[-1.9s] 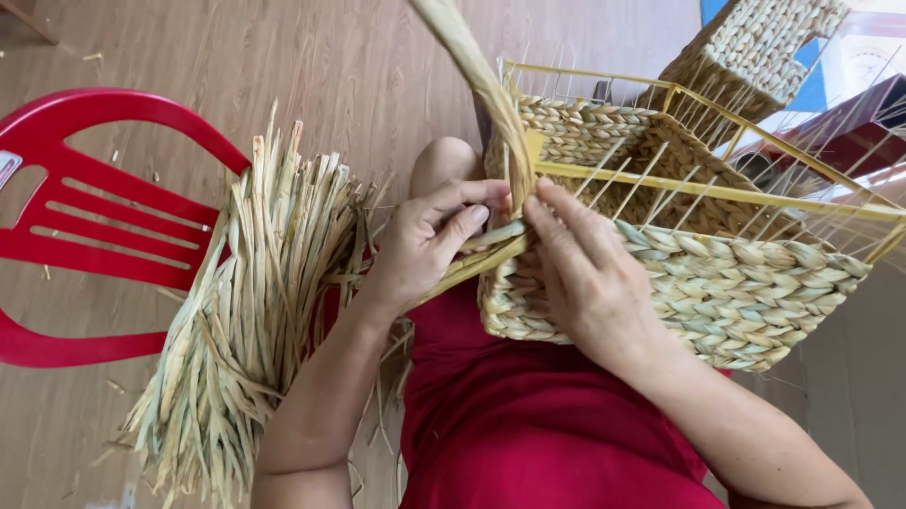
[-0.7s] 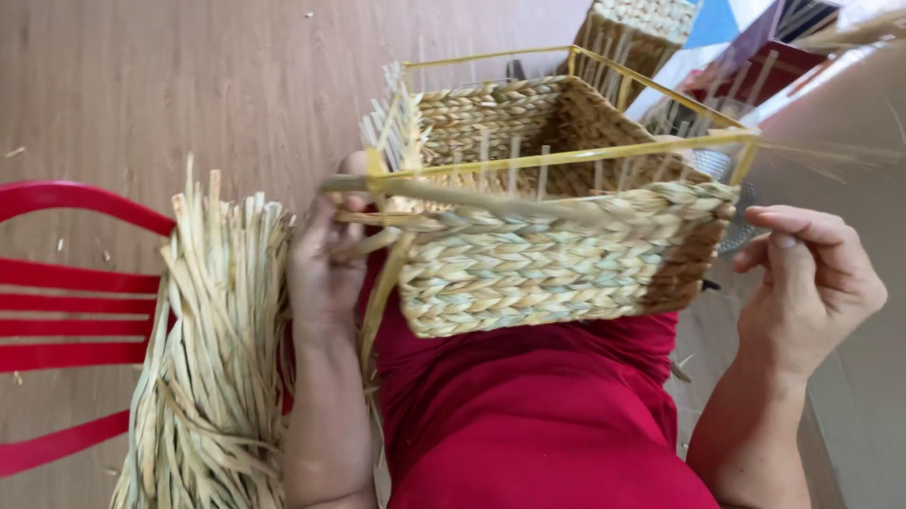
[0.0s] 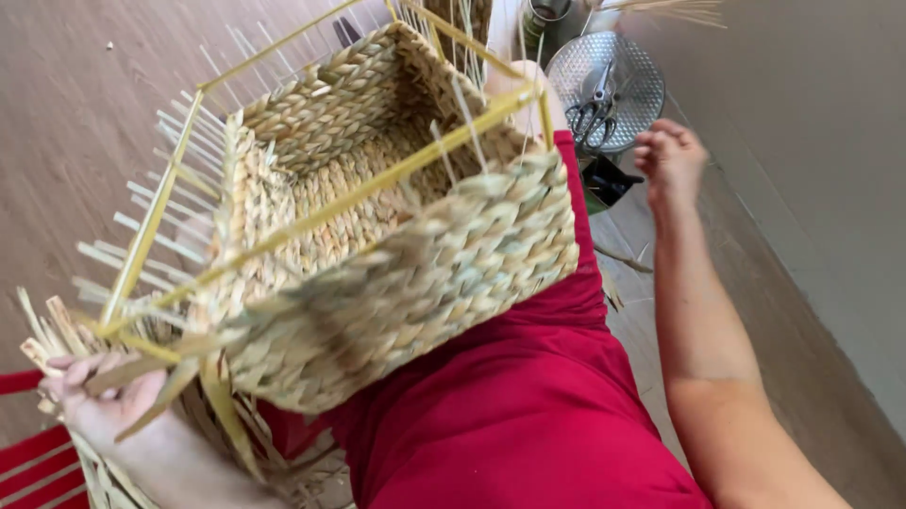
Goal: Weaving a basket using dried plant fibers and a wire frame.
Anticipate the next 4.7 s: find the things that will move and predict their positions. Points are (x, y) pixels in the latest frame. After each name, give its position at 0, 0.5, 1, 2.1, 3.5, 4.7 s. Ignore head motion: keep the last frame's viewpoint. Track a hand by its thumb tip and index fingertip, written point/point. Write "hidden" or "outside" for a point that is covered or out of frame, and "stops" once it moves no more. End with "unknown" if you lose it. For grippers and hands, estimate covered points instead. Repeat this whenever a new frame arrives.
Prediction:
woven basket with yellow wire frame: (375, 212) (374, 221) (369, 239) (301, 226) stops
large metal scissors: (595, 107) (595, 107) (579, 122) (588, 216) (300, 284) (311, 281)
left hand: (34, 390)/(52, 380) (78, 398)/(130, 371) (113, 371)/(162, 346) outside (232, 198)/(213, 191) (324, 257)/(303, 244)
right hand: (656, 136)/(656, 124) (581, 135)/(590, 128) (581, 151)/(594, 146) (608, 251)/(607, 157) (459, 269)/(406, 195) (463, 274)/(403, 203)

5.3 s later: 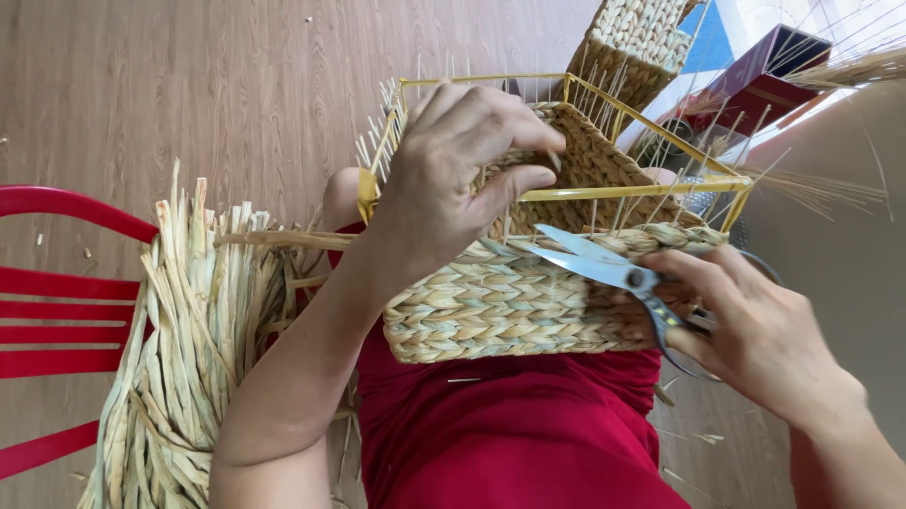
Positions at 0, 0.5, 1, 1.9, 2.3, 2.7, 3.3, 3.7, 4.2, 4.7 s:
large metal scissors: (644, 283) (662, 269) (653, 265) (676, 253) (689, 250) (604, 351) (538, 337) (534, 320) (574, 331) (583, 322)
left hand: (558, 189)/(554, 166) (592, 223)/(584, 211) (598, 207)/(589, 203) (635, 213)/(622, 202) (579, 155)/(578, 151) (455, 241)/(461, 220) (473, 274)/(489, 240) (482, 268)/(491, 235) (475, 270)/(491, 239) (479, 273)/(503, 241)
right hand: (662, 329)/(660, 256) (679, 320)/(682, 245) (676, 323)/(670, 241) (686, 303)/(695, 228) (692, 294)/(706, 228) (619, 358)/(621, 297) (584, 353)/(538, 302) (568, 320)/(522, 290) (609, 339)/(572, 299) (613, 326)/(589, 292)

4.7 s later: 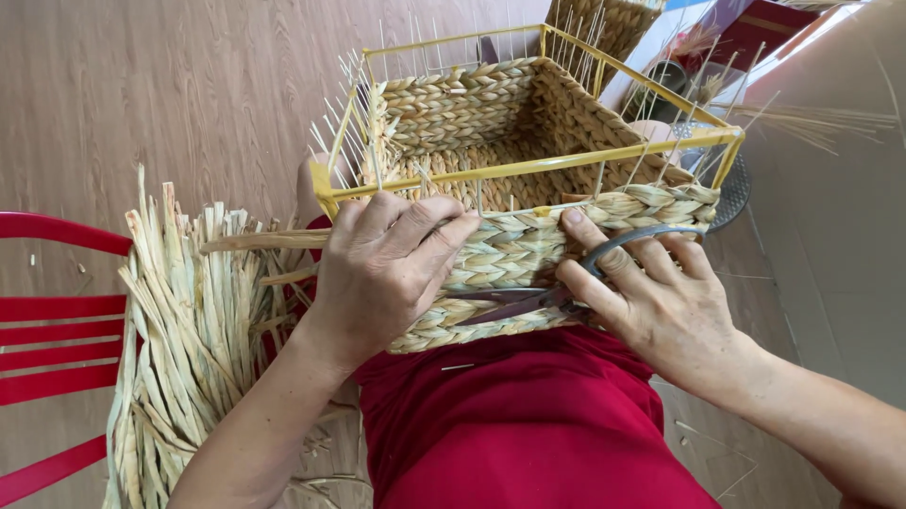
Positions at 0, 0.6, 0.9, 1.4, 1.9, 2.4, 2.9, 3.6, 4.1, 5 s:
woven basket with yellow wire frame: (517, 191) (510, 193) (508, 187) (514, 192) (529, 216) (566, 199) (585, 183) (516, 191) (503, 181) (524, 196)
large metal scissors: (566, 293) (699, 275) (715, 264) (710, 253) (699, 311) (764, 321) (800, 327) (675, 312) (631, 265) (597, 264)
thin dried fiber strand: hidden hidden hidden hidden hidden hidden hidden (185, 331) (171, 306) (227, 287)
left hand: (453, 251)/(473, 216) (520, 262)/(547, 221) (562, 211)/(558, 173) (578, 204)/(561, 195) (556, 293)/(562, 270) (228, 334)/(239, 323) (313, 302)/(298, 310) (9, 283)/outside outside (174, 281)/(163, 289)
right hand: (597, 294)/(569, 262) (658, 308)/(696, 260) (670, 275)/(710, 242) (673, 279)/(691, 239) (668, 310)/(686, 267) (736, 261)/(725, 260) (767, 283)/(770, 303) (643, 292)/(659, 260) (598, 293)/(620, 258) (580, 296)/(591, 261)

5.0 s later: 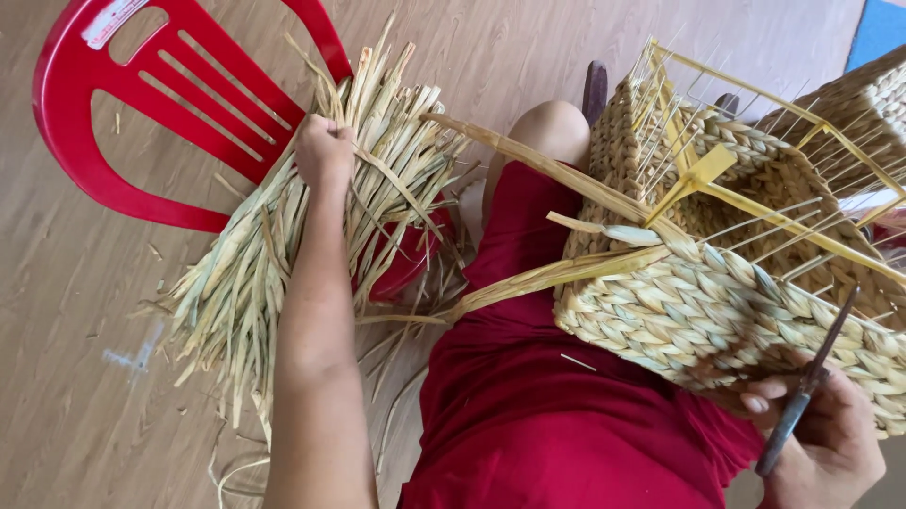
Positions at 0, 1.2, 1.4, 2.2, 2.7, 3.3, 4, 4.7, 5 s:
large metal scissors: (807, 382) (630, 356) (636, 359) (669, 346) (811, 360) (715, 448) outside (784, 364) (768, 359)
dried fiber strand with broad end: hidden (596, 290) (607, 302) (569, 242) (507, 169) (458, 171) (449, 298) (513, 291) (437, 248)
left hand: (344, 130)/(331, 131) (587, 344)/(588, 328) (599, 343)/(594, 340) (555, 255)/(574, 258) (384, 55)/(398, 62) (334, 95)/(360, 105) (436, 208)/(453, 222) (500, 281)/(512, 269) (478, 284)/(488, 274)
right hand: (761, 397)/(801, 375) (601, 413)/(621, 320) (604, 419)/(628, 324) (601, 395)/(636, 321) (728, 384)/(767, 338) (706, 500)/(683, 418) outside (770, 376)/(776, 382) (755, 367)/(770, 375)

